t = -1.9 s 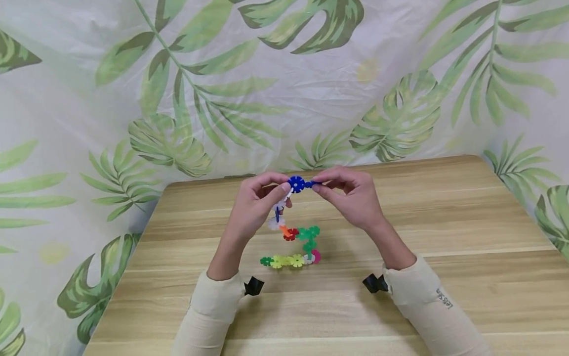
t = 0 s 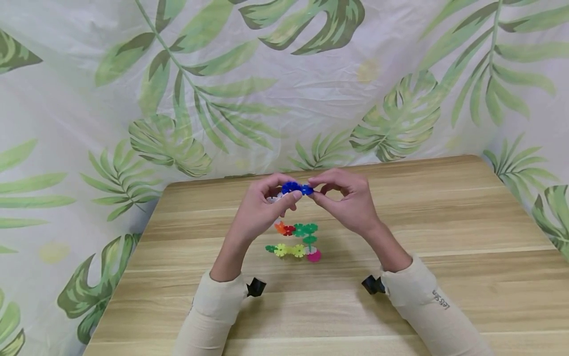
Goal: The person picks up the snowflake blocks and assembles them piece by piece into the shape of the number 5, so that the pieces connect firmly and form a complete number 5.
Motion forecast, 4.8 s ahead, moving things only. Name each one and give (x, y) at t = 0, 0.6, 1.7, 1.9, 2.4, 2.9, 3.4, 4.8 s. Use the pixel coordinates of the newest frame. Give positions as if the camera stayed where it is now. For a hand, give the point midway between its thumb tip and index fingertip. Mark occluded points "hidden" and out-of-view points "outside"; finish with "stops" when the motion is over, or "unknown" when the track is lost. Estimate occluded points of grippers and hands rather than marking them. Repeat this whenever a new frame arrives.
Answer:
multicolored snowflake block chain: (288, 230) (273, 227) (262, 223) (263, 223) (264, 222) (265, 223) (267, 224) (283, 229)
pink snowflake block: (314, 255) (314, 255) (314, 255) (314, 255) (314, 255) (314, 256) (316, 244) (318, 185)
left hand: (290, 192) (274, 186) (260, 181) (261, 181) (262, 182) (263, 183) (267, 185) (282, 190)
right hand: (301, 189) (299, 189) (297, 228) (297, 234) (297, 245) (299, 253) (302, 242) (308, 181)

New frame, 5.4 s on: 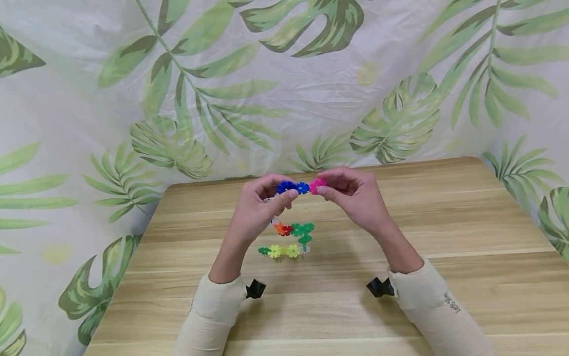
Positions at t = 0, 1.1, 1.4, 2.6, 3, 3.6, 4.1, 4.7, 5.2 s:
multicolored snowflake block chain: (286, 229) (286, 229) (287, 230) (288, 229) (288, 230) (292, 222) (302, 222) (292, 217) (289, 223)
pink snowflake block: (317, 186) (317, 187) (318, 188) (316, 189) (317, 187) (325, 182) (331, 178) (337, 184) (341, 213)
right hand: (307, 185) (307, 187) (307, 188) (304, 191) (304, 189) (312, 183) (319, 179) (325, 181) (333, 193)

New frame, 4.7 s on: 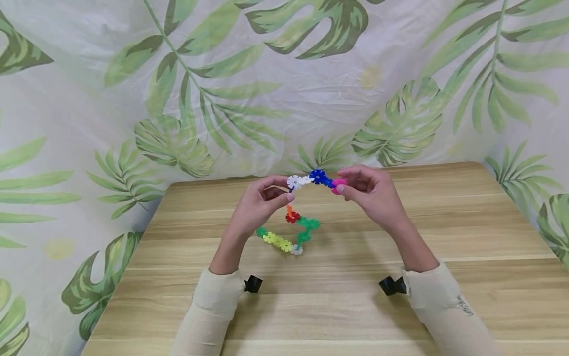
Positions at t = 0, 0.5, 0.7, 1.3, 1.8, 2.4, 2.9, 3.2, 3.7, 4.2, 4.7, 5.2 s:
multicolored snowflake block chain: (293, 218) (290, 223) (292, 227) (301, 236) (308, 239) (312, 241) (315, 245) (317, 237) (320, 225) (323, 228) stops
pink snowflake block: (339, 186) (342, 215) (347, 228) (354, 244) (360, 254) (364, 257) (363, 265) (359, 264) (351, 262) (337, 276) (329, 282) (329, 281)
left hand: (284, 191) (291, 197) (297, 202) (308, 212) (297, 211) (271, 224) (268, 238) (271, 226) (279, 202) (291, 194) (299, 194) (289, 196)
right hand: (327, 182) (334, 195) (329, 197) (319, 211) (327, 215) (332, 219) (336, 224) (340, 221) (345, 223) (345, 239) (343, 247) (340, 235)

